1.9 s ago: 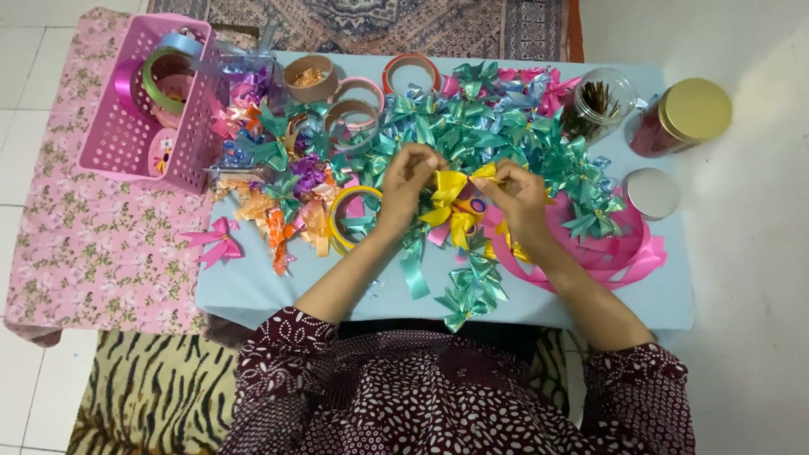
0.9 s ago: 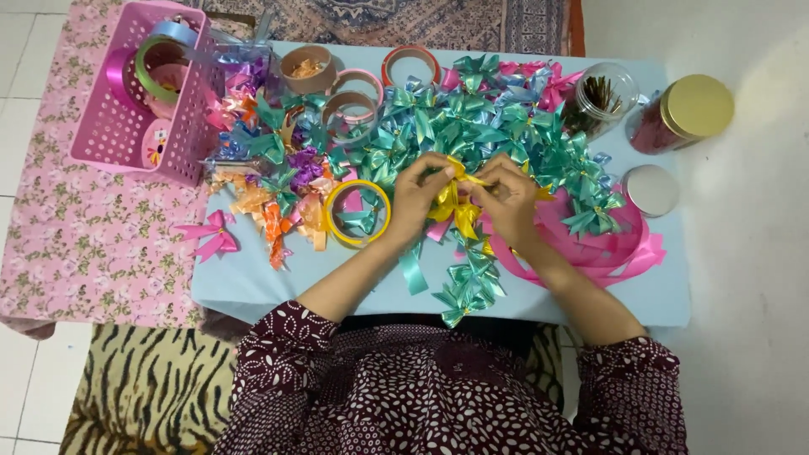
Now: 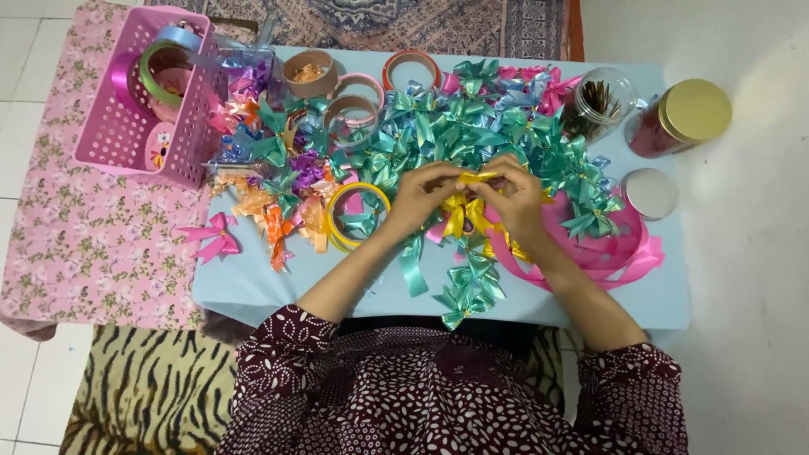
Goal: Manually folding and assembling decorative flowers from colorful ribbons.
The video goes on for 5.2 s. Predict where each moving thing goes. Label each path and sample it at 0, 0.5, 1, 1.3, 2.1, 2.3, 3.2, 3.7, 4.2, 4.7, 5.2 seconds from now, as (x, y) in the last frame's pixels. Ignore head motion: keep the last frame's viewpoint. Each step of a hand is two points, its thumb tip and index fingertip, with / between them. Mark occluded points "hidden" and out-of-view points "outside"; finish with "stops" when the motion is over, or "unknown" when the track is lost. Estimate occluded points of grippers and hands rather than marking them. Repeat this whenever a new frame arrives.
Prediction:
yellow ribbon bow: (469, 181) (462, 179) (466, 177) (468, 179) (469, 192) (465, 189) (460, 180) (450, 174) (457, 174) (464, 184) (464, 184)
left hand: (465, 186)/(467, 173) (455, 178)/(457, 169) (466, 183)/(461, 168) (467, 189)/(463, 176) (463, 195)/(469, 187) (463, 197)/(464, 186) (458, 181)/(455, 173) (444, 166)/(438, 162) (451, 173)/(444, 169) (460, 184)/(454, 171) (459, 181)/(457, 171)
right hand: (469, 185)/(478, 181) (466, 181)/(477, 186) (466, 184)/(473, 181) (472, 184)/(482, 185) (477, 183)/(487, 182) (474, 186)/(483, 180) (467, 181)/(475, 180) (453, 197)/(458, 185) (476, 181)/(479, 176) (471, 185)/(480, 178) (475, 182)/(491, 186)

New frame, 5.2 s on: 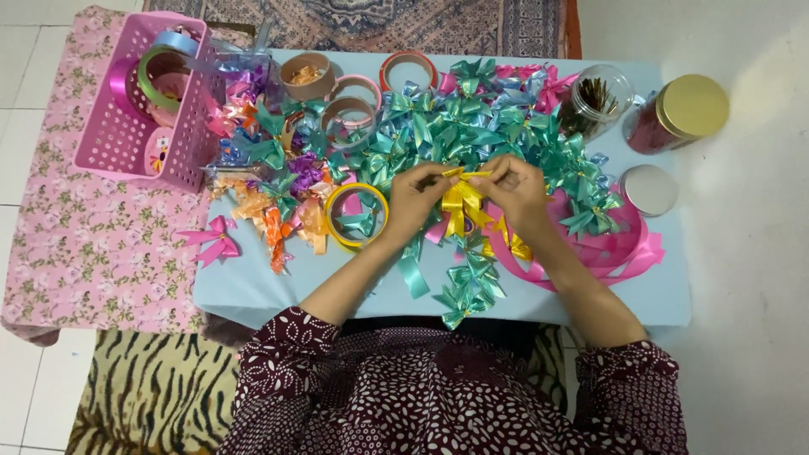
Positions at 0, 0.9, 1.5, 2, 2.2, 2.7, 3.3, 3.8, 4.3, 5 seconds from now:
left hand: (457, 182)/(455, 172) (464, 194)/(462, 183) (454, 178)/(450, 173) (460, 184)/(454, 178) (461, 186)/(457, 179) (460, 184)/(455, 181) (459, 187)/(461, 181) (459, 190)/(465, 183) (463, 200)/(463, 198) (464, 196)/(462, 183)
right hand: (472, 182)/(489, 186) (472, 188)/(479, 188) (468, 182)/(471, 179) (468, 179)/(474, 167) (467, 181)/(471, 178) (464, 181)/(469, 175) (459, 184)/(462, 183) (461, 189)/(467, 191) (458, 194)/(461, 195) (467, 179)/(467, 181)

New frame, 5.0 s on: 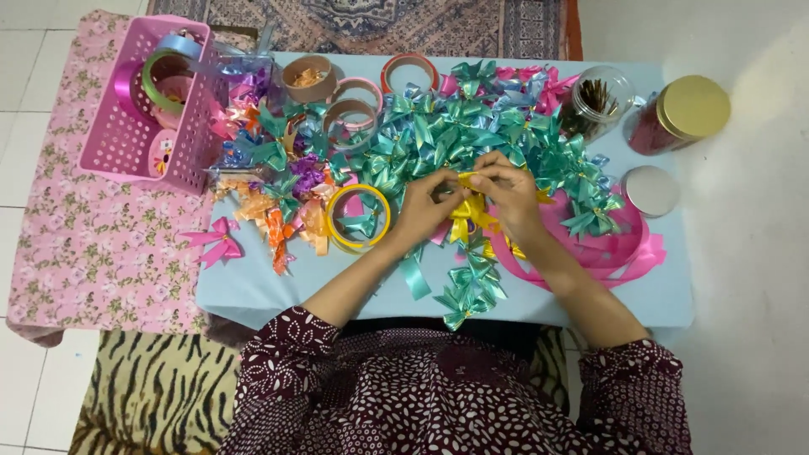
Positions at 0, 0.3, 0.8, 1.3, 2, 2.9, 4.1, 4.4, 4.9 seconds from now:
yellow ribbon bow: (466, 186) (462, 192) (462, 197) (451, 179) (449, 172) (463, 182) (455, 175) (457, 176) (462, 182)
left hand: (465, 196)/(463, 183) (467, 200)/(464, 196) (467, 204)/(465, 202) (451, 179)/(444, 175) (448, 168)/(442, 163) (461, 187)/(455, 182) (449, 174)/(445, 173) (453, 178)/(446, 178) (457, 181)/(449, 182)
right hand: (469, 179)/(469, 181) (464, 190)/(468, 191) (460, 195)/(465, 196) (478, 168)/(468, 162) (480, 172)/(484, 165) (475, 179)/(482, 182) (473, 183)/(479, 179) (472, 183)/(482, 163) (476, 179)/(482, 183)

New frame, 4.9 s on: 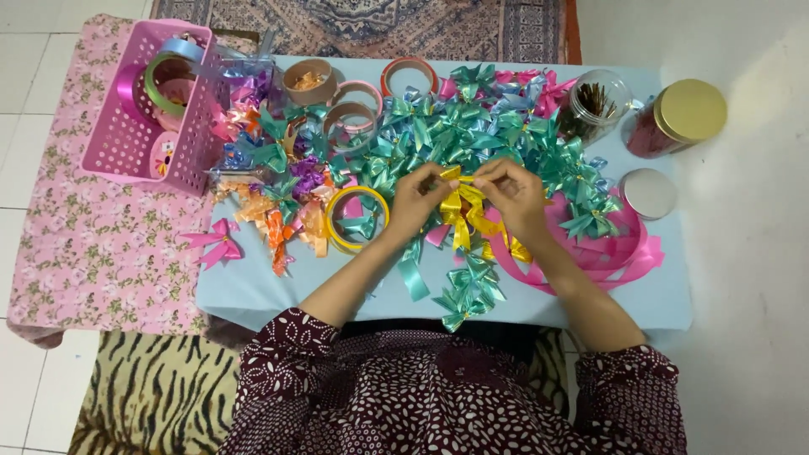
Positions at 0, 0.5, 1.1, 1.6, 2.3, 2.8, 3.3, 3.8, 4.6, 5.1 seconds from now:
yellow ribbon bow: (459, 183) (457, 181) (476, 156) (473, 178) (463, 179) stops
yellow ribbon roll: (358, 220) (358, 220) (358, 220) (358, 220) (354, 212) (415, 192) (481, 238) (482, 249) (463, 209) (467, 217)
left hand: (454, 183)/(446, 183) (451, 179)/(444, 179) (443, 168)/(447, 156) (449, 176)/(457, 167) (394, 225)/(379, 195) (416, 231)/(436, 220) (468, 268)/(473, 272) (453, 247)/(448, 260) (439, 218)/(440, 242) (446, 238)/(449, 250)
right hand: (473, 180)/(479, 185) (474, 179)/(480, 184) (500, 158)/(509, 157) (500, 156)/(504, 142) (483, 169)/(478, 163) (476, 180)/(467, 167) (513, 181)/(445, 205) (513, 213)/(453, 211) (531, 181)/(470, 167) (505, 191)/(468, 194)

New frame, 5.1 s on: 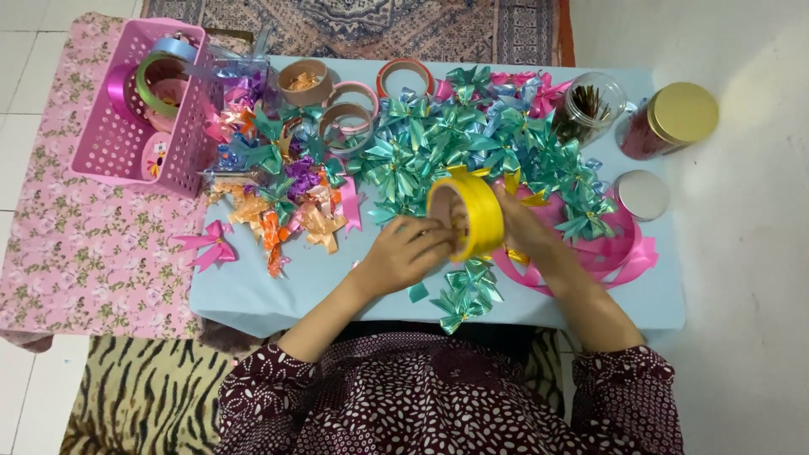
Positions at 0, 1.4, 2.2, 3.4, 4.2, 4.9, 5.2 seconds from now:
yellow ribbon roll: (465, 217) (398, 220) (392, 238) (345, 218) stops
left hand: (446, 238)/(448, 250) (408, 240)/(415, 241) (398, 256)/(402, 257) (368, 238)/(360, 225) (476, 206)/(476, 192) (458, 161)/(452, 149) (432, 144)/(431, 128)
right hand: (502, 192)/(466, 195) (446, 228)/(453, 218) (488, 162)/(490, 160) (546, 167)/(546, 169) (497, 196)/(503, 178) (509, 234)/(509, 171) (528, 228)/(519, 206)

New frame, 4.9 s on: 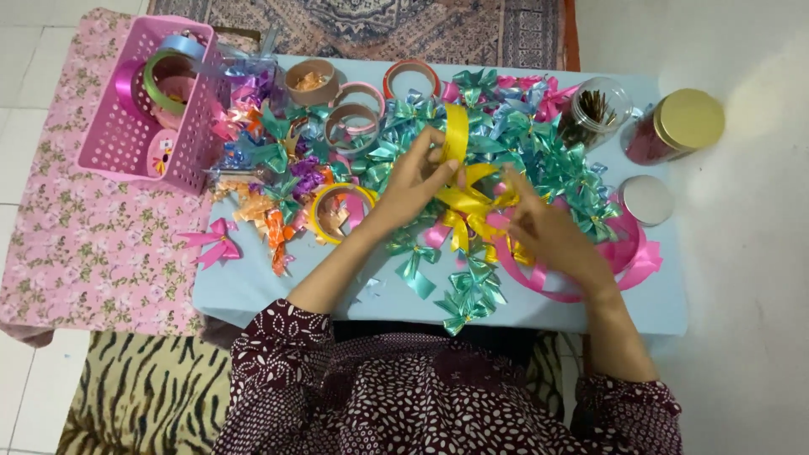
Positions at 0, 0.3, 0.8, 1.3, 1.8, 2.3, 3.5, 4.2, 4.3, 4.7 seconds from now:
long pink ribbon strip: (579, 255) (579, 255) (579, 255) (579, 255) (573, 256) (511, 267) (498, 267) (481, 269) stops
left hand: (459, 162)/(454, 149) (434, 144)/(433, 128) (434, 146)/(441, 127) (431, 139)/(437, 128) (428, 137)/(440, 125) (451, 176)/(462, 162) (443, 169)/(453, 168) (434, 161)/(449, 171) stops
right hand: (511, 235)/(511, 172) (530, 229)/(521, 207) (505, 249)/(476, 238) (498, 259)/(490, 237) (509, 229)/(504, 224) (457, 195)/(452, 192) (453, 145)/(439, 135) (448, 149)/(437, 134) stops

